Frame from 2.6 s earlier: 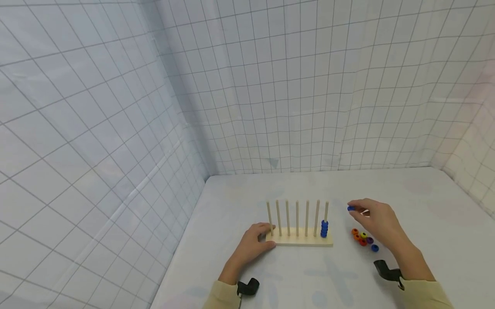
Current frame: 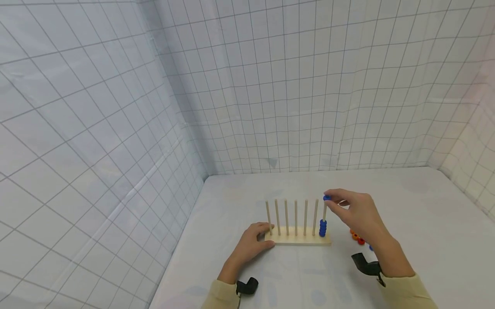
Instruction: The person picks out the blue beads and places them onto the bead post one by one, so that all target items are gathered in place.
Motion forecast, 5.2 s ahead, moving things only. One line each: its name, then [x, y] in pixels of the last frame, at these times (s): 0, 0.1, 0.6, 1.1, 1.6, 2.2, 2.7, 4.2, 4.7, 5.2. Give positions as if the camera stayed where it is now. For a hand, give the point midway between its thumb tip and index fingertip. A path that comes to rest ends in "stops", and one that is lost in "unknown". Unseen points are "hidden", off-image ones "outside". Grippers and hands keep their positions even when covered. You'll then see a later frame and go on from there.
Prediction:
blue ring bead: [327, 197] [326, 198] [325, 199] [326, 201] [326, 204] [325, 207] [325, 210] [325, 216] stops
right hand: [318, 200] [317, 200] [316, 201] [316, 203] [316, 205] [316, 208] [316, 211] [316, 217] stops

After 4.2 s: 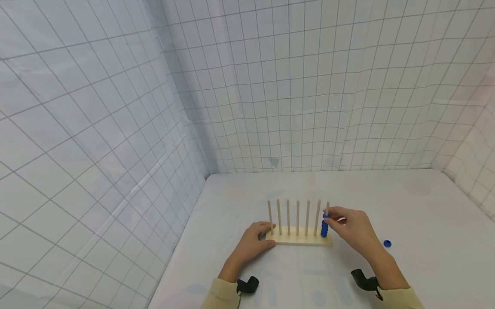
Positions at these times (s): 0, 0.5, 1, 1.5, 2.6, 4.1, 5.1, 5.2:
right hand: [317, 217] [317, 218] [317, 219] [318, 219] [330, 220] [366, 247] [365, 254] [365, 254]

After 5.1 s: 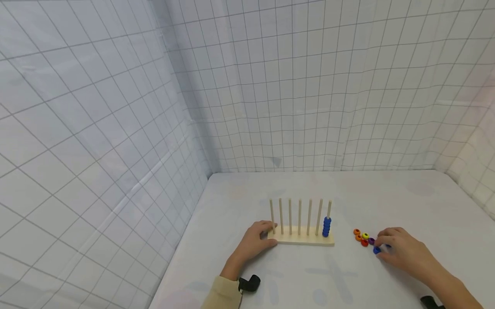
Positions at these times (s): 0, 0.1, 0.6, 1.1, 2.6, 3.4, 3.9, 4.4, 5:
blue ring bead: [377, 250] [377, 250] [377, 245] [370, 233] [342, 202] [332, 197] stops
right hand: [367, 254] [367, 254] [368, 249] [360, 236] [332, 203] [323, 198] stops

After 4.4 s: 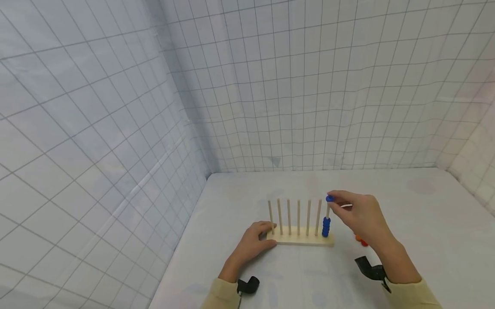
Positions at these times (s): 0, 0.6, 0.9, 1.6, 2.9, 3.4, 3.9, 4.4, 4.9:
blue ring bead: [329, 199] [330, 199] [329, 199] [331, 200] [331, 203] [330, 205] [329, 207] stops
right hand: [321, 201] [321, 201] [320, 201] [321, 202] [321, 204] [321, 206] [321, 208] stops

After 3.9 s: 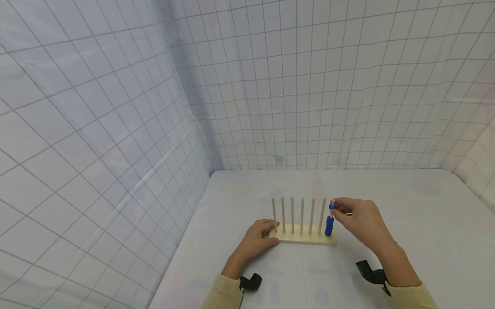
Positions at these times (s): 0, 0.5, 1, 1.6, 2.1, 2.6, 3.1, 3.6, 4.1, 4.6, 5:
right hand: [325, 207] [324, 209] [324, 211] [323, 215] [323, 216] [324, 217] [329, 215] [337, 218] [349, 223] [363, 229] [372, 234]

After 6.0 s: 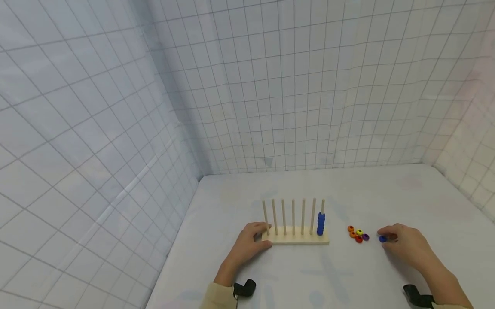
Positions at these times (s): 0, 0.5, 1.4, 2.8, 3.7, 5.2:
blue ring bead: [383, 239] [383, 239] [380, 237] [370, 218] [360, 209] [344, 196]
right hand: [372, 239] [372, 240] [370, 238] [359, 221] [348, 210] [332, 198]

